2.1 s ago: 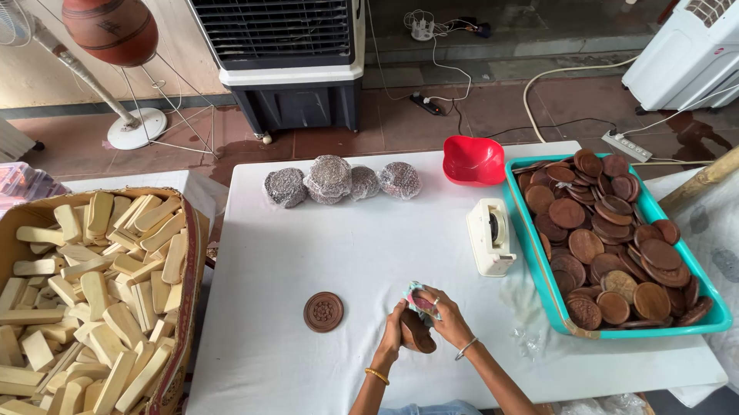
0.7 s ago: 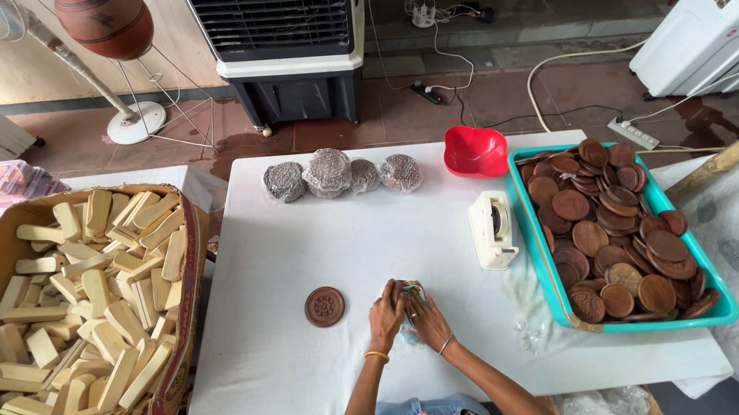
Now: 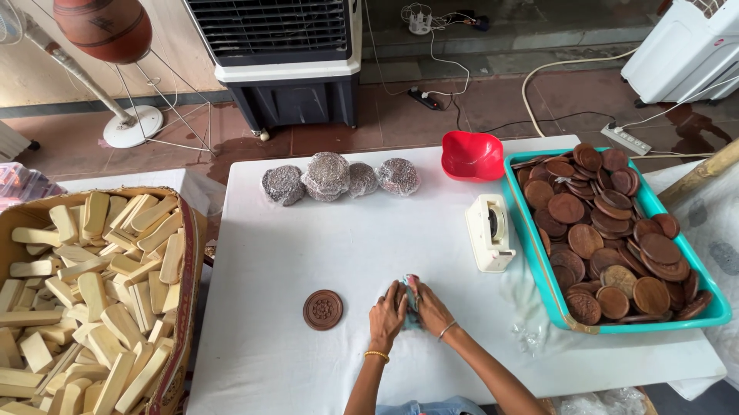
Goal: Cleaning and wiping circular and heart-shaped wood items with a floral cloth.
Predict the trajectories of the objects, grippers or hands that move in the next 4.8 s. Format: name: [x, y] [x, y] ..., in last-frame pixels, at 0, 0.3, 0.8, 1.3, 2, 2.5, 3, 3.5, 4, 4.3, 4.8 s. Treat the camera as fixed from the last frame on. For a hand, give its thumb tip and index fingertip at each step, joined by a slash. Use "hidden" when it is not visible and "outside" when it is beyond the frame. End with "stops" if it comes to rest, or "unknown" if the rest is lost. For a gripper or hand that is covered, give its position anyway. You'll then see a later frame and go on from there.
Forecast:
floral cloth: [411, 302] [410, 303] [432, 276] [408, 298] [404, 315] [396, 304] [402, 308] [411, 324] [400, 294] [400, 318] [397, 305]
left hand: [407, 295]/[399, 281] [407, 299]/[397, 281] [391, 295]/[385, 283] [379, 298]/[376, 290] [420, 342]/[381, 291] [415, 334]/[388, 296] [415, 337]/[390, 296] [410, 350]/[407, 291] [411, 317]/[382, 290] [403, 350]/[395, 299] [404, 343]/[386, 290]
right hand: [418, 303]/[410, 275] [416, 294]/[414, 278] [440, 268]/[438, 276] [411, 307]/[420, 312] [410, 322]/[400, 321] [400, 307]/[403, 300] [410, 315]/[407, 308] [414, 325]/[410, 319] [395, 303]/[402, 297] [411, 322]/[404, 318] [395, 311]/[392, 299]

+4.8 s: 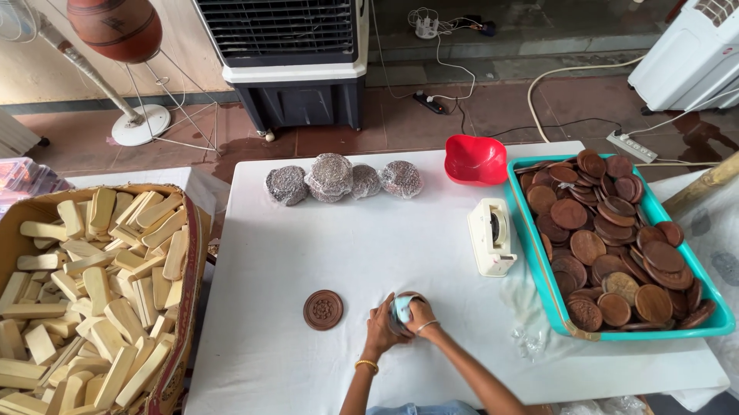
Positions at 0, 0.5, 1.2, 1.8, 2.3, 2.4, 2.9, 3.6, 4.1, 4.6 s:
floral cloth: [403, 308] [402, 315] [410, 324] [413, 301] [403, 309] [402, 311] [410, 312] [411, 292] [407, 303] [398, 297]
left hand: [410, 346]/[393, 292] [415, 346]/[397, 299] [415, 354]/[404, 304] [427, 340]/[392, 296] [429, 343]/[397, 301] [429, 341]/[395, 303] [427, 338]/[394, 300] [417, 335]/[397, 297] [400, 341]/[402, 278] [409, 332]/[395, 277]
right hand: [401, 314]/[398, 301] [407, 321]/[405, 312] [418, 324]/[411, 318] [417, 305]/[422, 285] [413, 320]/[404, 317] [411, 315]/[402, 304] [429, 328]/[414, 321] [403, 304]/[405, 304] [414, 321]/[403, 318] [402, 306]/[400, 290]

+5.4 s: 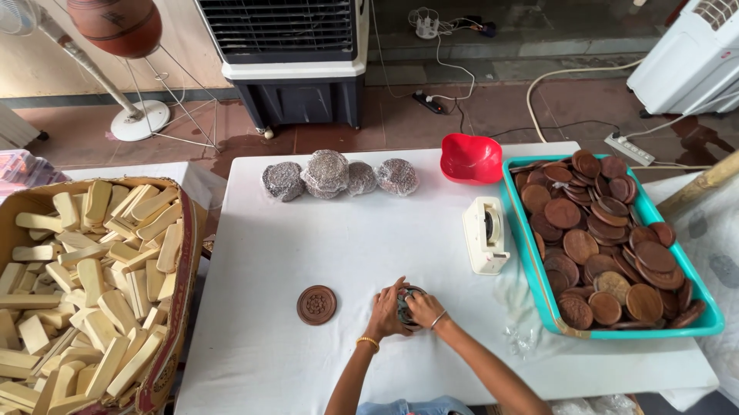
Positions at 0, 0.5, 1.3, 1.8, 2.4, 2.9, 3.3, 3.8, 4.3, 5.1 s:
left hand: [412, 336]/[403, 277] [398, 332]/[401, 284] [406, 335]/[391, 272] [420, 337]/[401, 275] [425, 329]/[386, 283] [427, 339]/[389, 286] [426, 329]/[395, 289] [418, 334]/[397, 287] [418, 336]/[398, 289] [418, 330]/[397, 287]
right hand: [412, 306]/[409, 298] [414, 310]/[400, 302] [406, 311]/[400, 298] [402, 309]/[405, 302] [407, 329]/[401, 309] [413, 322]/[401, 315] [407, 302]/[412, 295] [413, 324]/[404, 318] [407, 304]/[411, 300] [409, 316]/[402, 314]

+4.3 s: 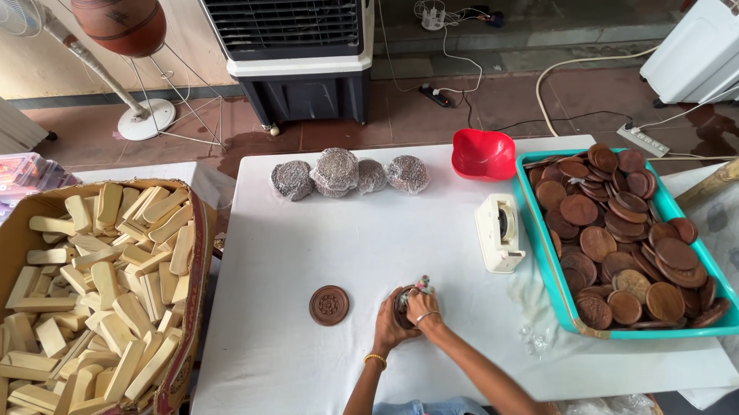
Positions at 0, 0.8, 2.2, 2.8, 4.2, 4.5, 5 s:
round wooden bowl: [411, 309] [410, 307] hidden [408, 287] hidden hidden [401, 302]
floral cloth: [415, 292] [410, 316] [423, 297] [426, 296] [413, 291] [393, 311] [396, 284]
left hand: [422, 334]/[401, 287] [422, 327]/[400, 285] [424, 328]/[401, 284] [407, 302]/[407, 300] [415, 318]/[408, 306] [416, 314]/[406, 295] [412, 311]/[406, 318]
right hand: [411, 301]/[415, 297] [413, 313]/[406, 312] [433, 281]/[425, 284] [425, 296]/[435, 288] [410, 264]/[411, 258] [386, 312]/[395, 280] [387, 264]/[409, 256]

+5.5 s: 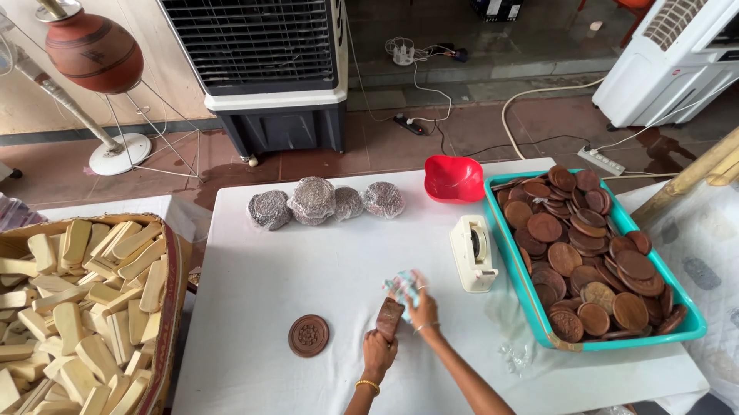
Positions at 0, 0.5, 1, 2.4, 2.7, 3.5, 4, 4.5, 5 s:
round wooden bowl: [389, 318] [385, 327] [382, 322] hidden hidden [384, 331] [375, 327] [366, 324] [376, 323]
floral cloth: [405, 287] [397, 306] [390, 324] [380, 313] [383, 311] [399, 314] [377, 333] [375, 324] [398, 325]
left hand: [394, 337]/[389, 343] [391, 336]/[388, 340] [394, 337]/[391, 336] [388, 339]/[383, 334] [390, 338]/[389, 332] [395, 359]/[384, 354] [388, 332]/[384, 313] [381, 342]/[379, 331] [392, 343]/[388, 332]
right hand: [406, 295]/[416, 274] [402, 297]/[404, 284] [365, 302]/[374, 301] [367, 317]/[368, 313] [365, 323]/[367, 312] [383, 293]/[392, 288] [353, 351]/[356, 321] [371, 306]/[381, 294] [398, 336]/[402, 312]

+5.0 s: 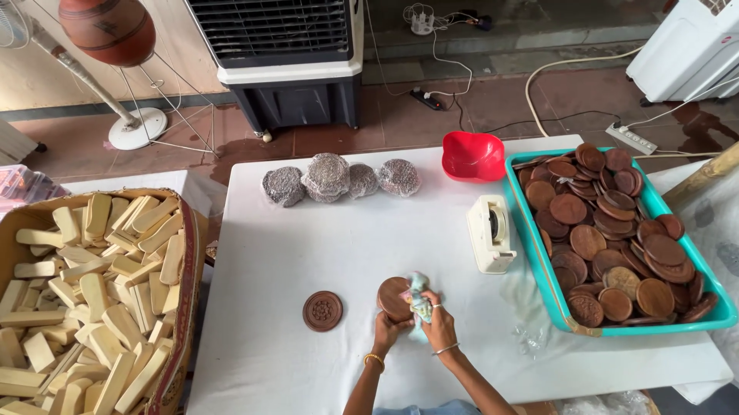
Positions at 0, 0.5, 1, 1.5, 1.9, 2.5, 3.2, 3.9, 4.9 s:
round wooden bowl: [396, 300] [397, 300] [398, 300] [390, 299] [394, 297] [402, 322] [394, 312] [399, 324] [401, 328]
floral cloth: [419, 303] [396, 304] [411, 310] [426, 304] [409, 323] [424, 323] [412, 297] [421, 306] [405, 310]
left hand: [412, 320]/[408, 310] [405, 323]/[393, 299] [406, 321]/[407, 314] [387, 298]/[395, 297] [395, 303]/[405, 302] [411, 322]/[402, 298] [401, 303]/[391, 299] [408, 324]/[396, 306] [407, 328]/[395, 307]
right hand: [419, 314]/[425, 291] [371, 308]/[373, 294] [399, 294]/[411, 275] [422, 309]/[434, 286] [403, 283]/[413, 278] [410, 290]/[411, 274] [395, 335]/[401, 296] [432, 282]/[435, 277] [405, 306]/[402, 312]

